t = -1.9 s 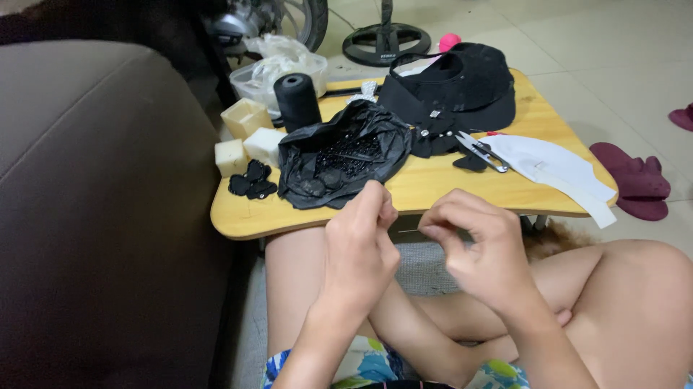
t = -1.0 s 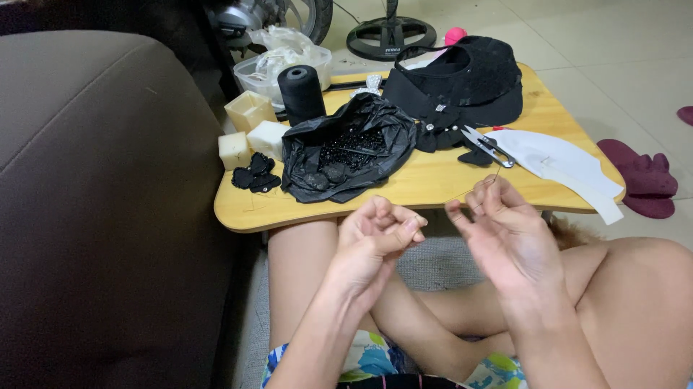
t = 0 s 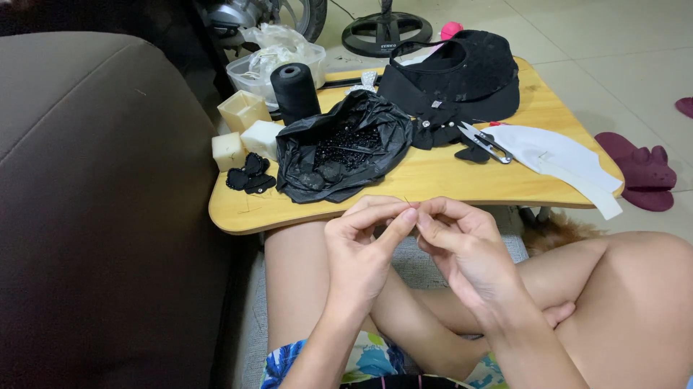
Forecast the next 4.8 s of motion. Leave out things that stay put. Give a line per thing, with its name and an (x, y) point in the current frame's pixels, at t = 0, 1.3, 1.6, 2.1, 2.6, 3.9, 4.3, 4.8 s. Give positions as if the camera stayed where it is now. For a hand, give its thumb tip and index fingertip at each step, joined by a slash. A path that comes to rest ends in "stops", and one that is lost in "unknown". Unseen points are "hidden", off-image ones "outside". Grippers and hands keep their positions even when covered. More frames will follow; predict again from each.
sewing needle with black thread: (409, 202) hidden hidden hidden (543, 162) (403, 206) (412, 194) (416, 195)
left hand: (420, 216)/(414, 205) (406, 257)/(406, 260) (363, 261)/(364, 263) (354, 259)/(356, 260) (334, 229)/(333, 231) (382, 209)/(385, 210) (390, 203)/(386, 190) (413, 208)/(405, 191)
right hand: (418, 213)/(418, 216) (482, 182)/(482, 186) (536, 174)/(534, 186) (549, 175)/(547, 178) (543, 163)/(527, 174) (413, 206)/(412, 205) (419, 196)/(420, 197) (420, 190)/(415, 192)

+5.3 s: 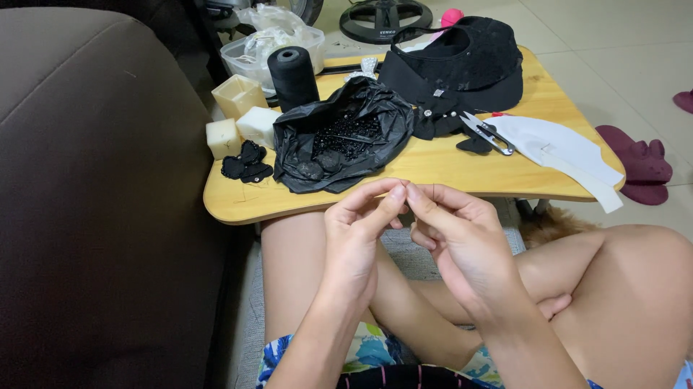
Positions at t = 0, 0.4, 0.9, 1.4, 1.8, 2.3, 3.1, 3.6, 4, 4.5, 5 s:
black and silver thread snips: (488, 133) (488, 133) (486, 132) (477, 131) (466, 126) (401, 199) (412, 200) (467, 133) (461, 131) stops
left hand: (401, 192)/(401, 182) (398, 192)/(399, 190) (383, 196)/(387, 197) (365, 191)/(371, 191) (354, 188)/(362, 189) (363, 196)/(369, 198) (381, 204)/(388, 210) (375, 206)/(383, 210) (386, 185)/(391, 186) (311, 189)/(320, 190) (352, 218)/(358, 214)
right hand: (406, 187)/(396, 190) (402, 194)/(392, 197) (482, 139)/(479, 131) (488, 153)/(485, 137) (486, 137)/(468, 139) (404, 190)/(392, 220) (407, 195)/(409, 217) (465, 134)/(484, 107) (386, 187)/(353, 190) (474, 175)/(459, 187) (539, 160)/(522, 176)

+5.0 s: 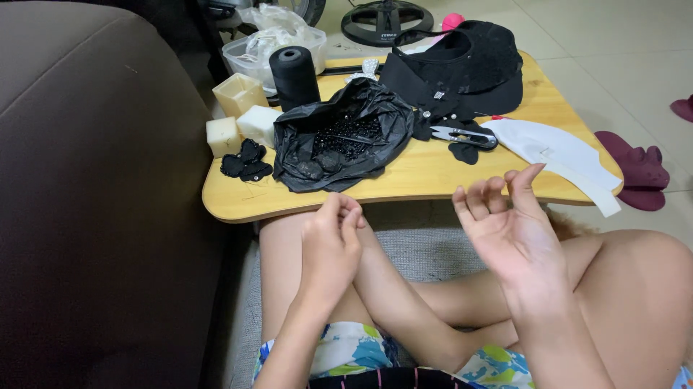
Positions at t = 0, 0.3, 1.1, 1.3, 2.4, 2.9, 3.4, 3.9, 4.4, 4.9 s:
black beaded fabric bow: (318, 165) (318, 165) (318, 165) (318, 165) (399, 180) (405, 198) (386, 205) (382, 207) stops
sewing needle with black thread: hidden hidden (536, 186) (525, 193) hidden hidden (430, 190) (425, 192) (423, 196) (432, 189)
left hand: (352, 217)/(357, 213) (366, 210)/(368, 218) (364, 183)/(368, 176) (316, 186)/(315, 157) (380, 180)/(390, 188) (386, 197)/(395, 198) (405, 203)/(401, 211) (401, 202)/(399, 201) (398, 207)/(398, 206) (398, 208)/(398, 206)
right hand: (537, 163)/(520, 178) (533, 177)/(511, 191) (550, 180)/(530, 196) (537, 187)/(521, 204) (456, 194)/(444, 192) (443, 190)/(431, 196) (418, 192)/(409, 199) (411, 194)/(402, 203) (410, 195)/(403, 206) (407, 199)/(403, 209)

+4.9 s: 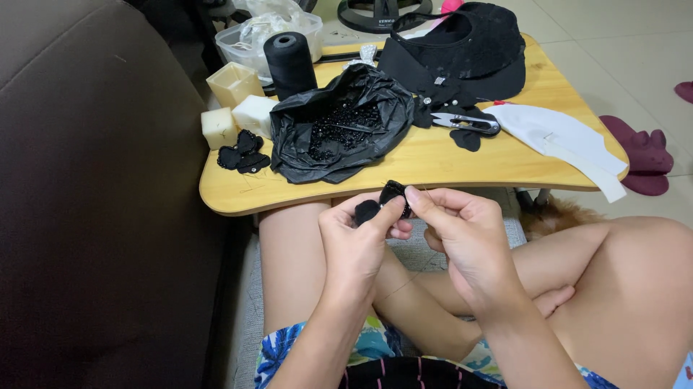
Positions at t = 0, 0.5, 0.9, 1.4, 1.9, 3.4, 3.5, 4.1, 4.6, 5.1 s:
black beaded fabric bow: (382, 203) (379, 203) (382, 205) (384, 201) (389, 203) (408, 219) stops
sewing needle with black thread: (434, 179) (444, 172) (433, 173) (421, 174) (408, 176) hidden hidden (416, 176) (414, 176) (409, 181)
left hand: (399, 200)/(398, 197) (394, 195)/(398, 200) (386, 192)/(397, 209) (391, 190)/(398, 210) (400, 194)/(406, 210) (413, 211)/(418, 210) (414, 210)/(418, 210) (416, 208)/(420, 207) (416, 203)/(420, 201) (414, 208)/(419, 209)
right hand: (408, 190)/(404, 201) (433, 180)/(433, 159) (406, 201)/(381, 168) (397, 201)/(377, 167) (404, 202)/(386, 173) (420, 201)/(403, 177) (416, 204)/(399, 180) (427, 201)/(398, 192) (423, 197)/(395, 191) (421, 202)/(398, 198)

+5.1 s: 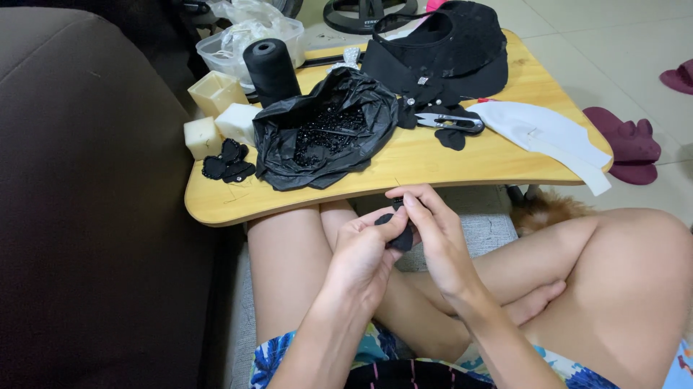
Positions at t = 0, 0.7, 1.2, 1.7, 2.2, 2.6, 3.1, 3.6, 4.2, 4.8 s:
black beaded fabric bow: (397, 220) (389, 201) (388, 200) (385, 202) (386, 203) (386, 204) (390, 205) (408, 215) (416, 223) (416, 224)
sewing needle with black thread: (396, 182) (415, 176) hidden hidden hidden hidden hidden (419, 168) (437, 169) (433, 173)
left hand: (403, 209)/(409, 210) (387, 192)/(395, 190) (385, 192)/(392, 188) (383, 194)/(390, 191) (384, 195)/(393, 192) (384, 195)/(392, 193) (388, 197)/(395, 193) (410, 205)/(418, 205) (425, 216)/(431, 214) (419, 215)/(427, 217)
right hand: (409, 202)/(387, 199) (461, 182)/(422, 147) (438, 190)/(406, 155) (416, 202)/(392, 161) (420, 202)/(405, 153) (430, 196)/(405, 152) (442, 194)/(407, 156) (466, 187)/(398, 179) (420, 201)/(413, 195) (477, 166)/(427, 174)

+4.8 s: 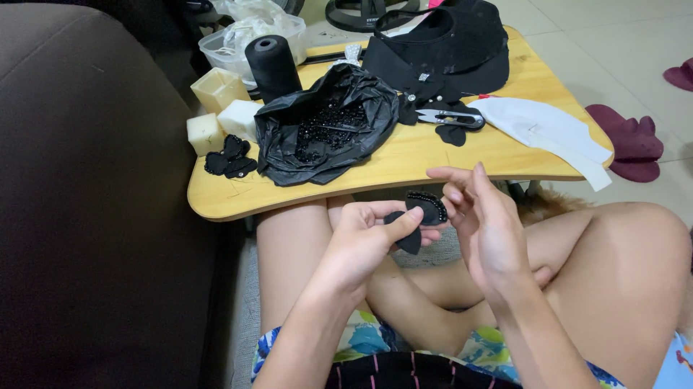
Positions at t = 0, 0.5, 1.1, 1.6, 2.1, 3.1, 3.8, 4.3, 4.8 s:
black beaded fabric bow: (416, 219) (405, 217) (389, 207) (397, 212) (411, 220) (424, 227) (424, 227) (506, 195) (498, 199)
left hand: (419, 210)/(427, 212) (415, 207)/(422, 208) (381, 198)/(383, 193) (391, 203)/(398, 192) (404, 205)/(404, 196) (406, 207)/(406, 204) (404, 217)/(403, 215) (403, 221)/(399, 218) (342, 192)/(331, 189)
right hand: (478, 161)/(428, 169) (405, 205)/(409, 196) (404, 203)/(409, 200) (408, 196)/(421, 181) (415, 196)/(415, 201) (416, 198)/(416, 204) (418, 201)/(417, 209) (527, 172)/(526, 181) (522, 176)/(516, 185)

